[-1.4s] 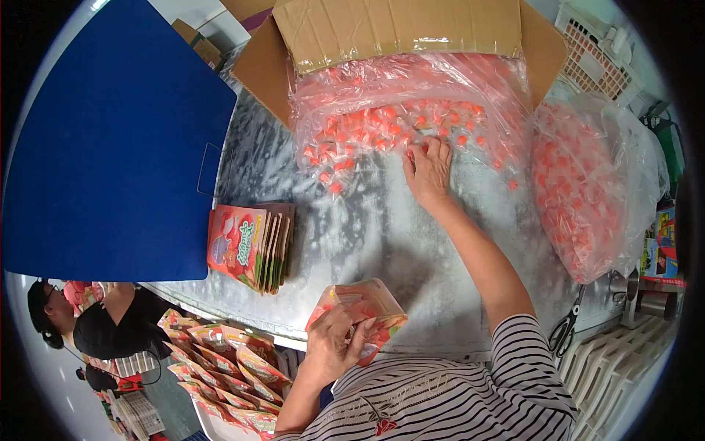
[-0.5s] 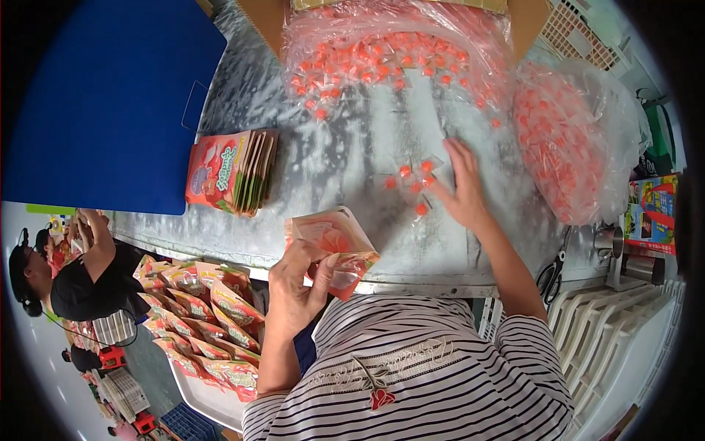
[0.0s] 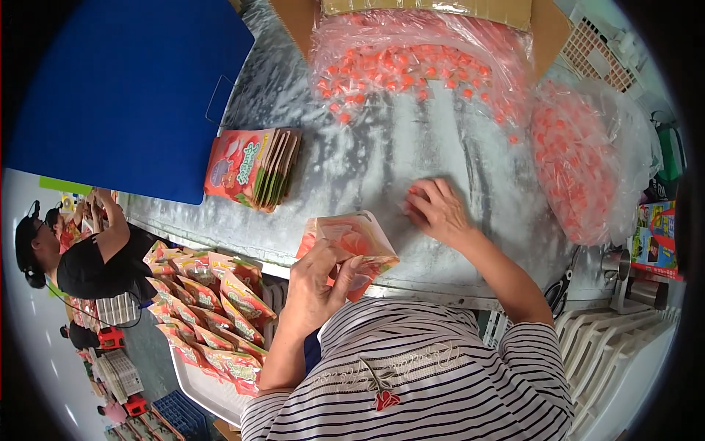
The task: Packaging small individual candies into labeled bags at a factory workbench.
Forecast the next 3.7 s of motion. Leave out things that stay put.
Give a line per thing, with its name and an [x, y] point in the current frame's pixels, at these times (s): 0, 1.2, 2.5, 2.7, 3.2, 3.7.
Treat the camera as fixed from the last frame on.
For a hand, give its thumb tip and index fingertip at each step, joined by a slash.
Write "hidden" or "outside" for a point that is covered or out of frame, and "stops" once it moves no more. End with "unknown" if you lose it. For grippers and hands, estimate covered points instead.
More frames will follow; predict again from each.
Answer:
red Peeled Fudge pouch: [349, 252] [359, 248] [376, 278] [367, 273] [370, 258] [369, 260]
handful of wrapped red candies: [418, 201] [376, 229] hidden hidden hidden hidden
left hand: [357, 261]/[349, 260] [374, 262]/[371, 253] [365, 257]/[381, 258] [339, 245]/[362, 252] [322, 227]/[339, 233] [340, 236]/[350, 235]
right hand: [412, 214]/[410, 198] [402, 257]/[392, 244] [389, 278]/[397, 263] [387, 257]/[382, 244] [401, 215]/[392, 213] [394, 219]/[386, 217]

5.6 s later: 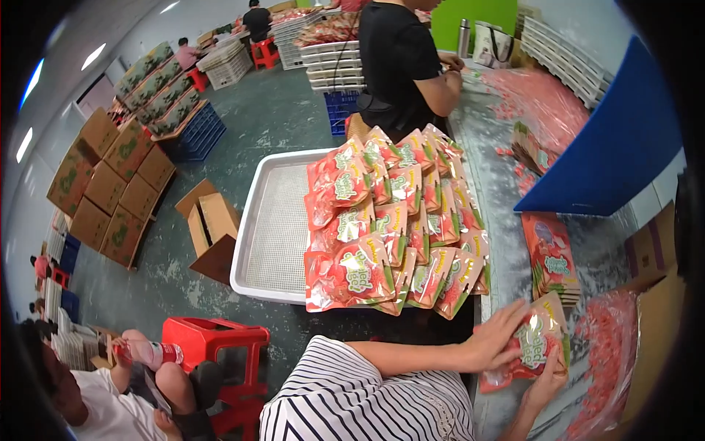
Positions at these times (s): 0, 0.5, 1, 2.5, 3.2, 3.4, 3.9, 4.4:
red Peeled Fudge pouch: [529, 344] [499, 290] [343, 149] hidden hidden hidden hidden hidden
red Peeled Fudge pouch: [550, 251] [550, 251] [550, 251] [535, 322] [499, 393] [499, 385] [501, 373] [483, 338]
left hand: [517, 353]/[525, 304] [487, 327]/[489, 269] [349, 180]/[341, 139] [508, 359]/[528, 351] [498, 384]/[521, 392] [494, 382]/[514, 388] [485, 396]/[500, 398] [511, 333]/[515, 323]
right hand: [552, 348]/[547, 339] [507, 308]/[507, 295] [513, 334]/[514, 325] [518, 368]/[514, 363] [506, 391]/[498, 399] [502, 390]/[499, 397] [508, 387]/[507, 381] [575, 406]/[580, 412]

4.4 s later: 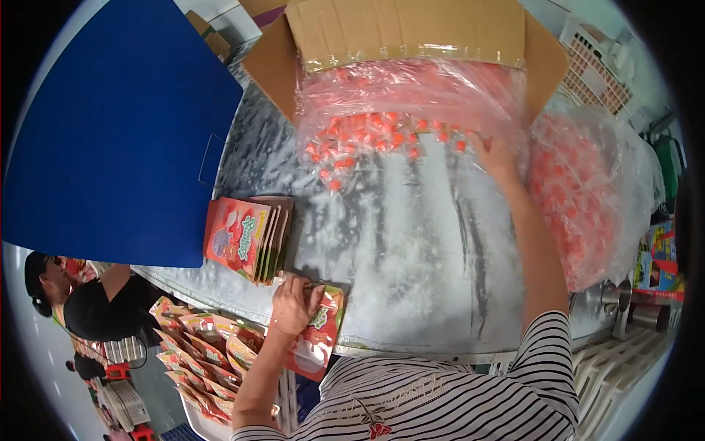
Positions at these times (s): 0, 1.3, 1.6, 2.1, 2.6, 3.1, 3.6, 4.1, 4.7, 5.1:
handful of wrapped red candies: hidden hidden hidden hidden [435, 271] [435, 271] [433, 274] [443, 286] [452, 284] [461, 283]
pile of wrapped red candies: [380, 135] [370, 183] [368, 202] [381, 203] [387, 182] [399, 168] stops
right hand: [469, 144]/[482, 131] [338, 167]/[348, 144] [343, 191]/[347, 168] [328, 211]/[327, 184] [405, 203]/[407, 169] [428, 210]/[421, 196] [421, 283]/[423, 253] [407, 306]/[412, 281] [412, 302]/[410, 293] [406, 270]/[404, 257]

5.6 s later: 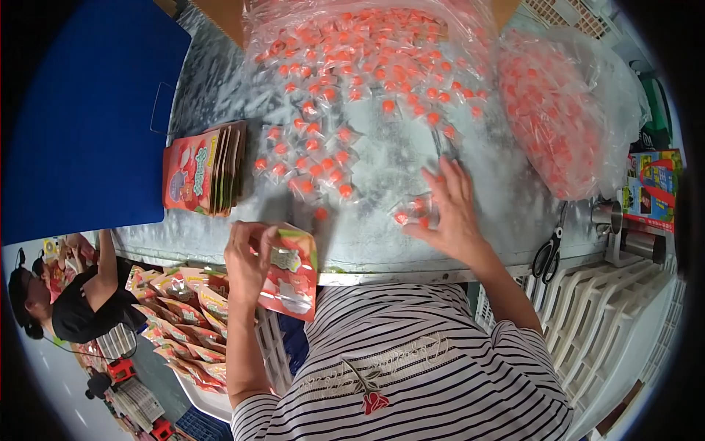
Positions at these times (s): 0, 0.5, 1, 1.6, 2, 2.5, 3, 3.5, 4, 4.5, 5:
red Peeled Fudge pouch: [286, 271] [301, 261] [294, 263] [298, 245] [309, 253] [334, 247] [350, 255] [349, 258] [338, 259] [334, 262] [322, 281]
handful of wrapped red candies: [416, 213] [394, 212] [386, 219] [373, 234] [379, 231] [410, 223] [412, 207] [407, 220] [399, 238] hidden hidden
left hand: [273, 231]/[265, 232] [328, 267]/[326, 253] [328, 268]/[325, 253] [331, 248]/[335, 236] [350, 265]/[353, 251] [379, 246]/[378, 236] [385, 238]/[380, 225] [397, 256]/[391, 249] [383, 261]/[376, 247] [377, 275]/[371, 269] [358, 299]/[356, 293]
right hand: [412, 217]/[426, 172] [388, 235]/[385, 197] [373, 227]/[371, 209] [345, 219]/[350, 228] [353, 229]/[365, 223] [380, 214]/[387, 224] [379, 199]/[394, 211] [394, 233]/[396, 231] [373, 163]/[357, 184] [387, 244]/[382, 223] [361, 249]/[356, 233]

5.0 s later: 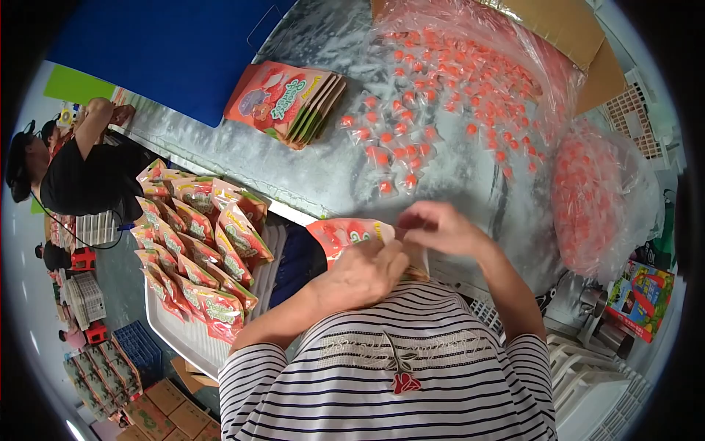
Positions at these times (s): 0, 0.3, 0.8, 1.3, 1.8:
handful of wrapped red candies: [411, 162] [407, 169] [414, 194] [426, 192] [413, 216]
left hand: [392, 273]/[396, 266] [372, 260]/[369, 254] [374, 257]/[371, 251] [374, 255]/[371, 247] [371, 254]/[370, 246]
right hand: [407, 232]/[406, 217] [401, 184]/[405, 152] [390, 203]/[392, 178] [456, 183]/[456, 166] [406, 211]/[408, 187]

